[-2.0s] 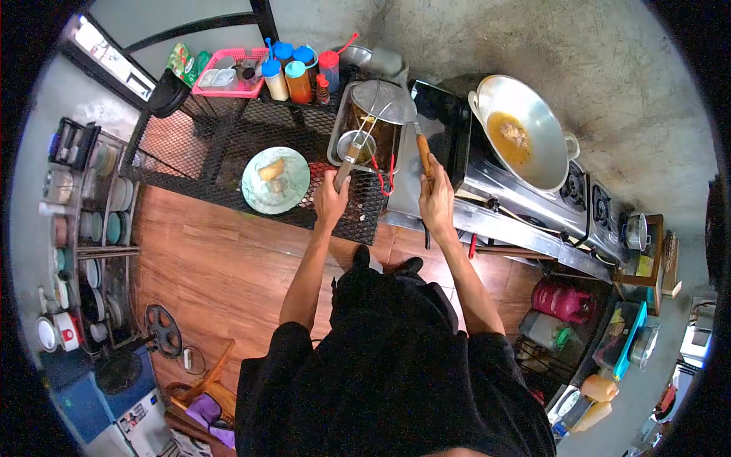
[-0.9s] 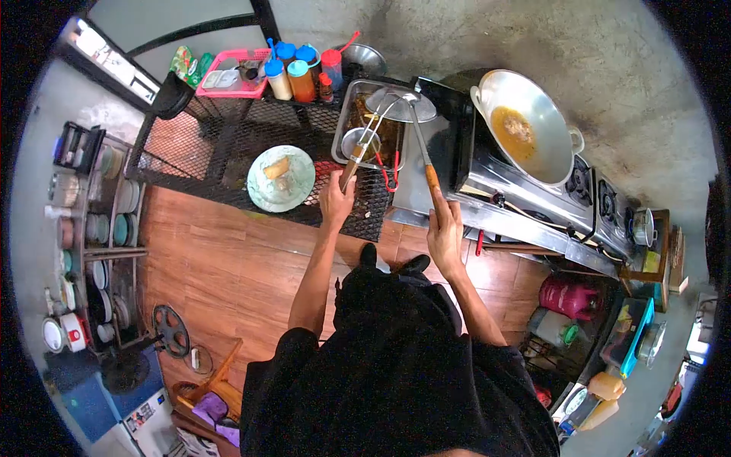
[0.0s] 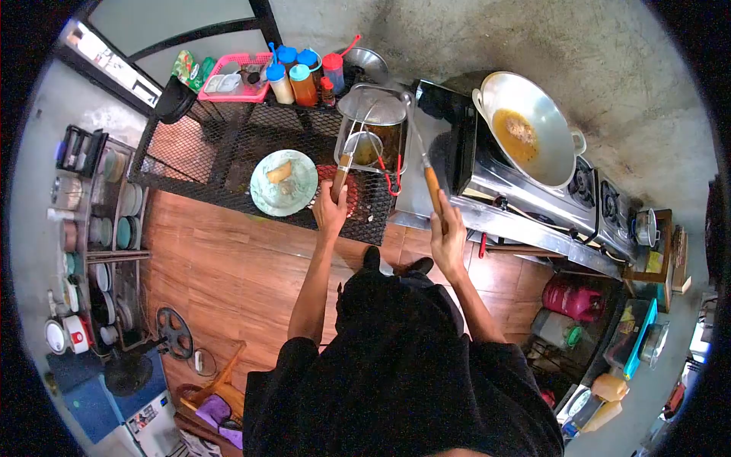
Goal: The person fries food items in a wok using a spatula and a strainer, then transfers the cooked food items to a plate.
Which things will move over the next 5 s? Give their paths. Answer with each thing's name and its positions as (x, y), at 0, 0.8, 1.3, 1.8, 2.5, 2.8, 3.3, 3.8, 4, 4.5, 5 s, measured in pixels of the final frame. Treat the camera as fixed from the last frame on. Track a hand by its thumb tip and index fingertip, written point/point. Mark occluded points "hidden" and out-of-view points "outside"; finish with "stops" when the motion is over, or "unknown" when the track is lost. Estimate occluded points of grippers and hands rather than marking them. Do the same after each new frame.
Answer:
mesh strainer with wooden handle: (367, 113) (353, 109) (368, 110) (369, 100) (361, 109) (372, 125) (403, 131) (416, 128) (414, 123) (398, 105) (402, 102)
metal spatula with wooden handle: (420, 147) (438, 155) (423, 152) (465, 181) (579, 171) (563, 167) (566, 160) (584, 166) (579, 167) (569, 161) (571, 162)
left hand: (345, 188)/(335, 186) (334, 185)/(323, 183) (346, 182)/(335, 179) (345, 177)/(336, 174) (358, 207)/(353, 213) (380, 226)/(375, 234) (413, 234)/(405, 243) (420, 226)/(412, 232) (416, 223)/(408, 229) (392, 200)/(385, 205) (388, 190)/(385, 196)
right hand: (435, 215)/(440, 192) (462, 211)/(462, 194) (440, 212)/(443, 187) (480, 239)/(481, 212) (588, 202)/(592, 199) (579, 186)/(577, 187) (584, 186)/(583, 180) (599, 194)/(598, 186) (594, 193)/(593, 185) (587, 190)/(587, 183) (585, 192)/(586, 186)

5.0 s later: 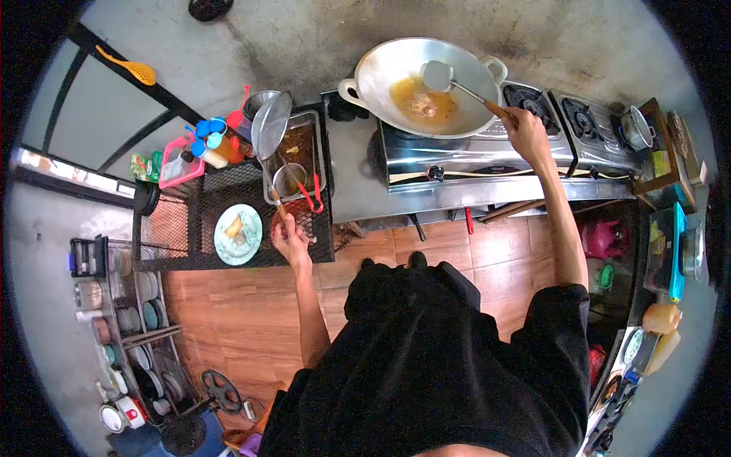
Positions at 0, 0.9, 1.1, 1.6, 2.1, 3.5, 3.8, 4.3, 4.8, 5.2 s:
mesh strainer with wooden handle: (270, 135) (256, 136) (260, 141) (265, 148) (271, 152) (277, 162) (277, 158) (270, 153) stops
metal spatula with wooden handle: (472, 94) (488, 95) (492, 102) (453, 114) (468, 90) (495, 86) (497, 90) (479, 112) (485, 111) (468, 93)
left hand: (289, 214)/(293, 220) (279, 207)/(295, 211) (283, 208)/(297, 212) (287, 213)/(303, 216) (295, 217)/(310, 220) (310, 233)/(325, 234) (307, 229)/(321, 231) (299, 226)/(314, 229) stops
right hand: (506, 118)/(506, 111) (521, 124)/(525, 118) (519, 124)/(519, 119) (492, 129)/(493, 129) (511, 118)/(509, 109) (528, 111)/(521, 98) (530, 120)/(530, 109) (519, 143)/(518, 132) (522, 140)/(522, 129) (510, 123)/(509, 116)

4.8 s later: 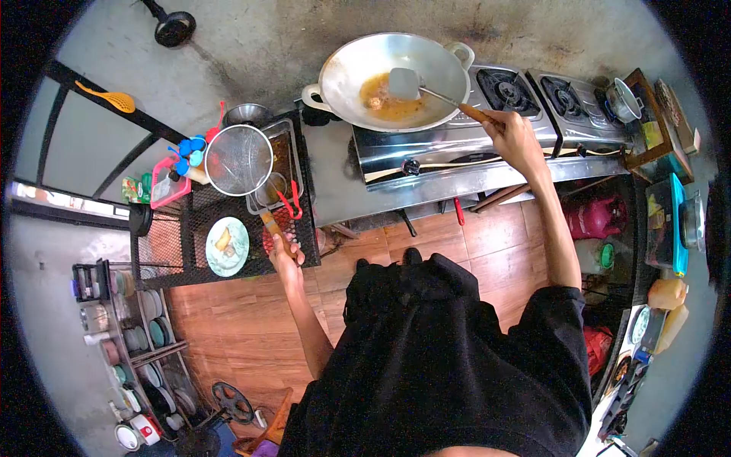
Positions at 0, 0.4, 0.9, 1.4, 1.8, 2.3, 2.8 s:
mesh strainer with wooden handle: (242, 168) (242, 169) (238, 169) (247, 155) stops
metal spatula with wooden handle: (443, 98) (426, 82) (447, 90) (418, 105) (422, 114) (433, 117) (457, 99)
cluster of small fried meatballs: (382, 102) (381, 94) (391, 89) (369, 104) (373, 115) (381, 118) (397, 100)
right hand: (486, 123)/(487, 111) (473, 107)/(472, 100) (479, 100)/(478, 100) (461, 116)/(458, 111) (473, 138)/(470, 126) (491, 149)/(488, 135) (513, 134)/(512, 122)

